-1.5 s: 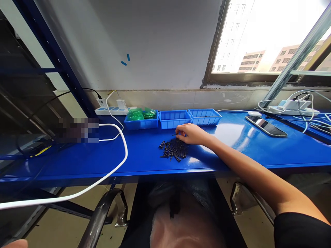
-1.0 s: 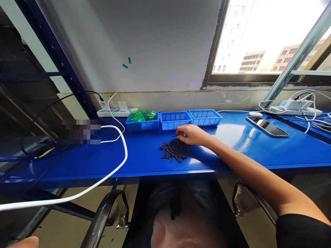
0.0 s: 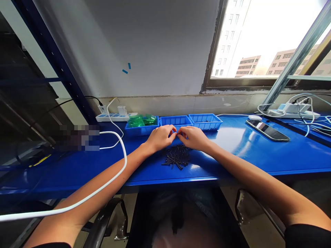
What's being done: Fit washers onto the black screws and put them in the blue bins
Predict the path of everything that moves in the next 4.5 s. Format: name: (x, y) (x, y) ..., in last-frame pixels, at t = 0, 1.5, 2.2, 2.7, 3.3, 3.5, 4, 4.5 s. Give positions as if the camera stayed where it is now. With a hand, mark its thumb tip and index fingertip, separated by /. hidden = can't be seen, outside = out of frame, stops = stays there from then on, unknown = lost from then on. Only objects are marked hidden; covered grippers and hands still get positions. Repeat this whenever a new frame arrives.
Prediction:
black screw: (177, 134) (176, 140) (178, 135) (178, 140) stops
left hand: (174, 135)/(175, 133) (175, 139)/(175, 144) (177, 135)/(176, 141) (176, 138)/(175, 140) (175, 141)/(175, 143) (174, 140)/(173, 145) (175, 140)/(174, 143) (176, 141)/(175, 142)
right hand: (179, 136)/(178, 137) (179, 142)/(181, 145) (179, 138)/(179, 140) (178, 140)/(179, 142) (178, 140)/(178, 142) (176, 140)/(179, 142) (177, 140)/(177, 139) (179, 141)/(178, 142)

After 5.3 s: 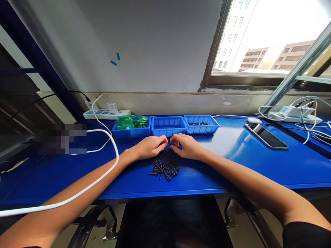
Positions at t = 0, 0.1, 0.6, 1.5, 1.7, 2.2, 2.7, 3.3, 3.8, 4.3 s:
right hand: (171, 148)/(170, 145) (171, 147)/(170, 144) (170, 145)/(170, 145) (169, 146)/(170, 147) (169, 147)/(170, 147) (169, 145)/(169, 147) (169, 145)/(171, 149) (169, 145)/(172, 151) (169, 145)/(173, 151) (170, 144)/(169, 145)

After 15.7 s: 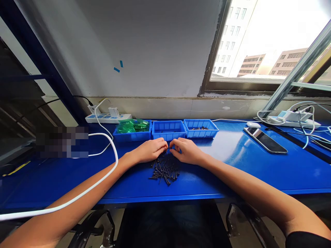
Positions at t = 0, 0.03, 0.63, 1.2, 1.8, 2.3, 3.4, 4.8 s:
black screw: (169, 148) (169, 148) (174, 137) (176, 136) (176, 136) (174, 137) hidden hidden
right hand: (170, 151)/(169, 150) (170, 151)/(169, 149) (174, 139)/(174, 139) (177, 138)/(175, 136) (177, 138)/(175, 135) (177, 139)/(175, 137) (180, 136)/(178, 133) (175, 144)/(175, 132)

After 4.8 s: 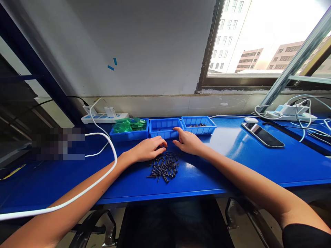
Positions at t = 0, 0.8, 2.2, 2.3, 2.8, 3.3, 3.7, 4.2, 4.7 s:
right hand: (173, 142)/(172, 129) (173, 142)/(172, 129) (176, 134)/(173, 133) (177, 134)/(173, 132) (177, 134)/(174, 131) (176, 135)/(174, 132) (174, 136)/(174, 131) (172, 140)/(173, 128) (168, 149)/(169, 147)

